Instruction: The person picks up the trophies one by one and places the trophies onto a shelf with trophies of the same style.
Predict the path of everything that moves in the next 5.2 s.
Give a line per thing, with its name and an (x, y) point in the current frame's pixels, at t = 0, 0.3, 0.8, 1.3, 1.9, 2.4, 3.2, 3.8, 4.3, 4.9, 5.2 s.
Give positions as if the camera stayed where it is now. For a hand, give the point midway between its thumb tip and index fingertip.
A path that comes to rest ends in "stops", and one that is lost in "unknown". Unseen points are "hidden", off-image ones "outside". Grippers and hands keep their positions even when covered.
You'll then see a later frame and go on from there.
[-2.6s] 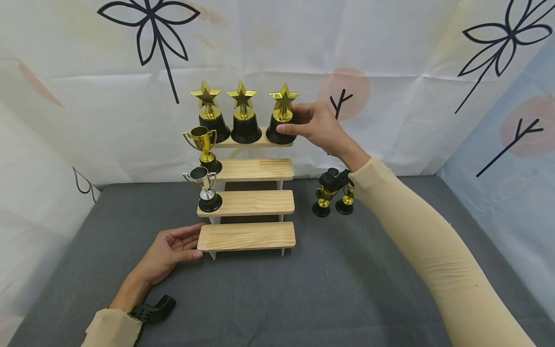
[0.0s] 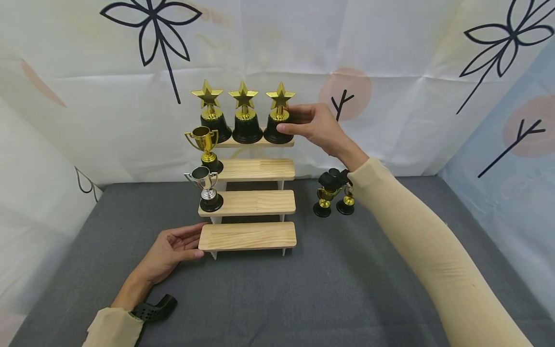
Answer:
right hand: (281, 117) (285, 118) (300, 124) (307, 133) (323, 145) (334, 159) (356, 179) unknown

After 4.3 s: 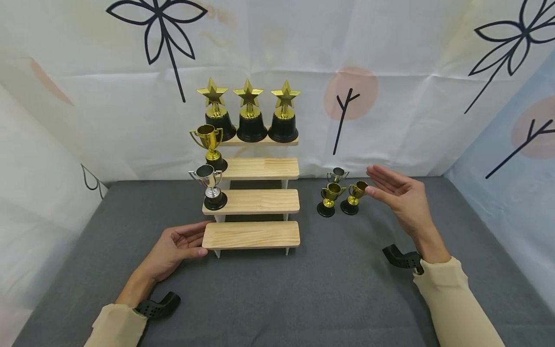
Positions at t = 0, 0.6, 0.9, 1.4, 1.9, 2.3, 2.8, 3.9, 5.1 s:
right hand: (371, 178) (377, 177) (372, 182) (362, 191) (357, 196) (354, 197) (350, 198) (350, 200) (353, 196)

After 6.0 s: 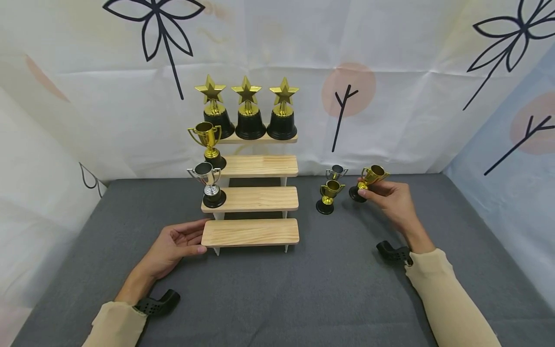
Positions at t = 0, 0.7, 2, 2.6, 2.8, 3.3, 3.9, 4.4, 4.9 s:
small gold cup trophy: (367, 182) (365, 178) (350, 182) (329, 169) (321, 165) (302, 154) (271, 149) (261, 145) (255, 146)
right hand: (360, 186) (357, 183) (341, 187) (319, 177) (311, 172) (292, 161) (264, 156) (252, 152) (247, 152)

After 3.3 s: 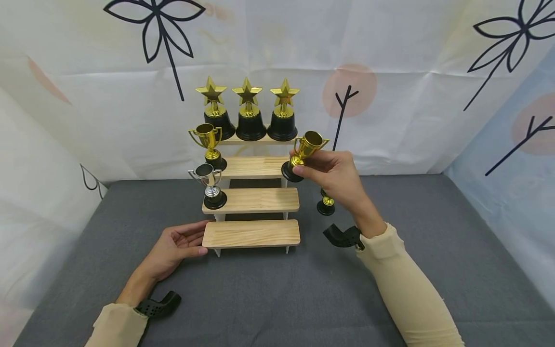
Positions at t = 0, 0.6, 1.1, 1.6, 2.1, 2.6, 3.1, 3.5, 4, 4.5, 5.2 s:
small gold cup trophy: (303, 155) (272, 150) (261, 146) (255, 147) (252, 147) stops
right hand: (293, 162) (264, 157) (253, 153) (247, 154) (245, 155) (244, 157) (243, 157) (244, 157) (246, 156) (255, 156) (272, 160)

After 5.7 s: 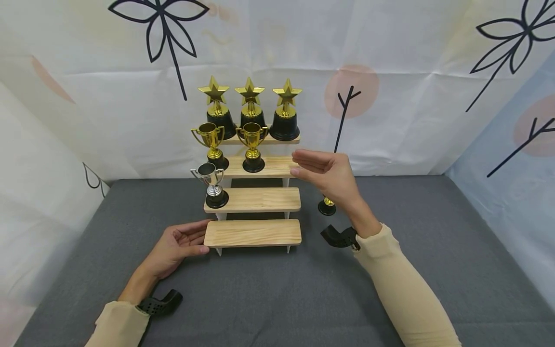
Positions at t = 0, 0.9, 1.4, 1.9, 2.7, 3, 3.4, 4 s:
right hand: (293, 162) (324, 178) (334, 176) (344, 175) (343, 182) (342, 186) (337, 191) (331, 198)

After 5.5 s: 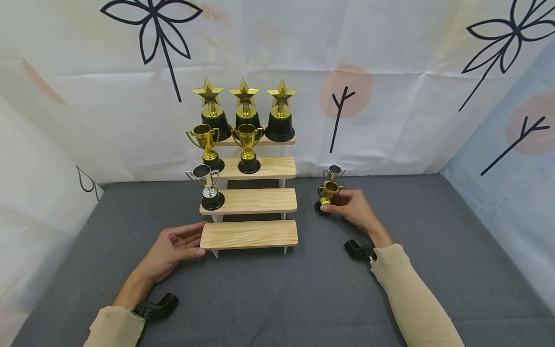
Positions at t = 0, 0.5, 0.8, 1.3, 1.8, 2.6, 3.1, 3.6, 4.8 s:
small gold cup trophy: (326, 198) (326, 198) (326, 198) (329, 196) (328, 191) (328, 185) (327, 184) (330, 175) (309, 146)
right hand: (321, 203) (320, 203) (321, 204) (321, 201) (320, 198) (319, 192) (318, 191) (319, 181) (298, 155)

